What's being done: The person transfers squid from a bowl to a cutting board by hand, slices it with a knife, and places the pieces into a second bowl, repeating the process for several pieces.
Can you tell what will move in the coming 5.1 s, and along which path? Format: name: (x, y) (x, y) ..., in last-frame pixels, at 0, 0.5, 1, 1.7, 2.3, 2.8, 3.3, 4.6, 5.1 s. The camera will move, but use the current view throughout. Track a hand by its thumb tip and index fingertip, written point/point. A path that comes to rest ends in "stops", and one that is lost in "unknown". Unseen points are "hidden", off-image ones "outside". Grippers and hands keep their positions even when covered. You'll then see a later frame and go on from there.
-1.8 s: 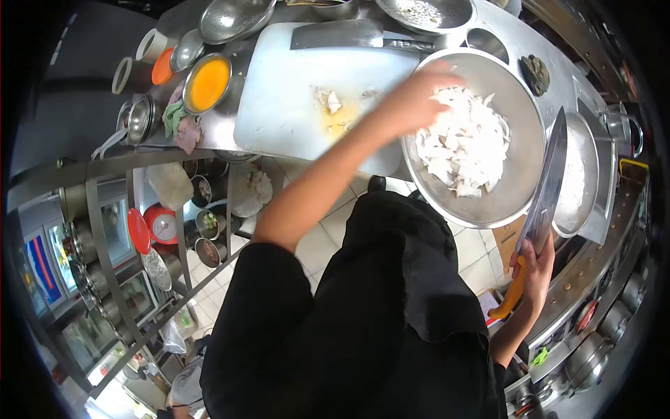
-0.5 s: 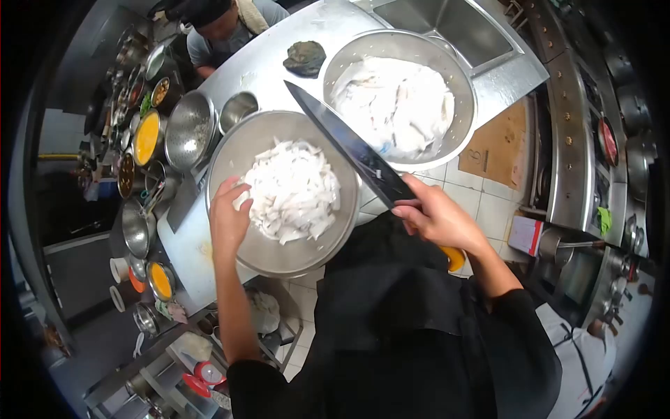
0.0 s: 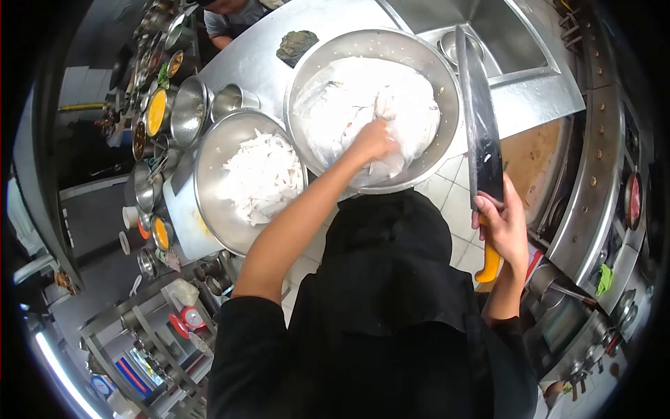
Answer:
long knife with yellow handle: (485, 157) (422, 116) (232, 200) (209, 241) (205, 244) (190, 232) (193, 227) (202, 248) (195, 245)
white squid piece: (388, 131) (242, 149) (181, 242) (194, 234) (194, 241) stops
left hand: (395, 142)/(388, 134) (228, 160)/(225, 146) (171, 245)/(170, 236) (192, 230)/(188, 225) (191, 233)/(187, 229) (189, 236)/(184, 233) (191, 237)/(185, 234) (192, 242)/(186, 240) (188, 247)/(183, 245)
right hand: (479, 196)/(486, 165) (424, 162)/(425, 131) (242, 234)/(244, 207) (215, 260)/(217, 247) (212, 253)/(207, 246) (195, 238)/(192, 232) (198, 232)/(194, 225) (207, 256)/(203, 250) (200, 250)/(196, 246)

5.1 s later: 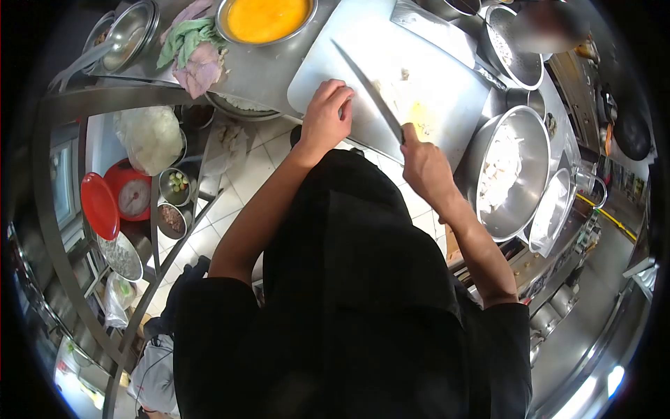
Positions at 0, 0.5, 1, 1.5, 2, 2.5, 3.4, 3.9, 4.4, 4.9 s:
long knife with yellow handle: (394, 126) (371, 122) (472, 148) (497, 209) (520, 256) (494, 288) (510, 248) (425, 170) (402, 113) (409, 165)
white squid piece: (345, 107) (345, 107) (391, 89) (402, 87) (509, 165) hidden hidden hidden hidden hidden
white squid piece: hidden hidden hidden hidden hidden (521, 194) (427, 78) (364, 107) stops
left hand: (347, 100)/(351, 91) (348, 100)/(352, 92) (375, 98)/(405, 87) (396, 98)/(413, 94) (511, 174)/(528, 159) (530, 207)/(533, 194) (442, 103)/(461, 90) (381, 104)/(390, 96) (381, 106)/(390, 96) (375, 103)/(382, 93)
right hand: (407, 147)/(409, 137) (381, 145)/(385, 131) (463, 172)/(476, 158) (484, 232)/(496, 214) (510, 274)/(516, 263) (486, 302)/(491, 297) (498, 275)/(501, 261) (435, 199)/(439, 184) (406, 130)/(413, 118) (415, 191)/(422, 177)

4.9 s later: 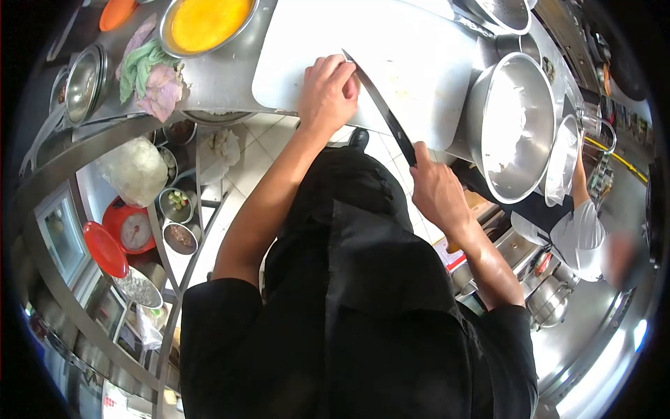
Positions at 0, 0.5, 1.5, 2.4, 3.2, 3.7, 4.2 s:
long knife with yellow handle: (401, 138) (395, 97) (378, 124) (451, 103) (535, 194) (547, 210) (542, 238)
white squid piece: (343, 84) (343, 84) (343, 84) (348, 69) (350, 53) (495, 89) hidden
left hand: (349, 78)/(353, 66) (336, 82)/(339, 72) (326, 88)/(329, 80) (336, 83)/(348, 67) (367, 63)/(381, 47) (515, 110)/(521, 98) (557, 146)/(558, 143)
right hand: (413, 166)/(418, 150) (405, 119)/(407, 102) (397, 148)/(395, 133) (449, 131)/(453, 108) (527, 210)/(534, 192) (543, 228)/(544, 213) (537, 251)/(537, 240)

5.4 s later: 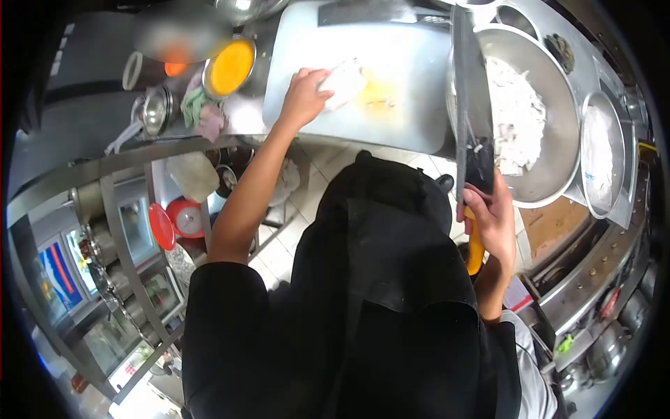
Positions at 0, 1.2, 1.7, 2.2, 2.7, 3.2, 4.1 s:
long knife with yellow handle: (476, 147) (394, 143) (380, 87) (372, 145) (362, 122) (354, 100) (361, 102)
white squid piece: (341, 84) (345, 105) stops
left hand: (330, 91)/(325, 70) (346, 89)/(347, 80) (337, 93)/(337, 83) (337, 97)/(338, 87) (327, 99)/(326, 90) (323, 100)/(320, 89) (308, 110)/(304, 99)
right hand: (466, 187)/(473, 163) (405, 166)/(409, 151) (385, 101)/(389, 90) (381, 172)/(383, 158) (371, 141)/(374, 127) (360, 110)/(363, 97) (365, 116)/(371, 100)

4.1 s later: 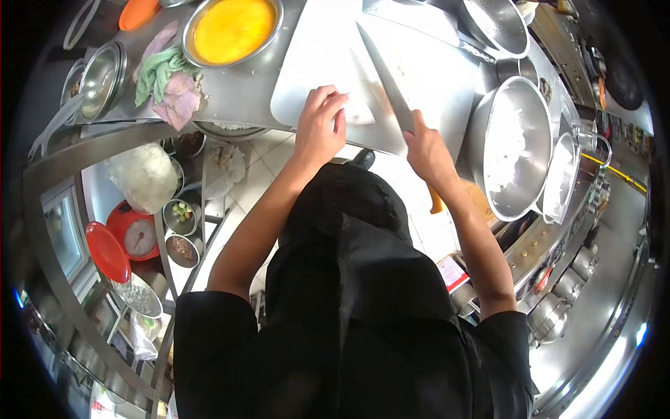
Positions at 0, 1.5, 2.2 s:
long knife with yellow handle: (403, 115) (496, 179) (544, 213)
white squid piece: (355, 110) (387, 87) (375, 66)
left hand: (343, 109)/(347, 97) (382, 97)/(426, 84) (408, 89)/(410, 72)
right hand: (407, 131)/(414, 116) (488, 203)/(491, 196) (539, 233)/(540, 216)

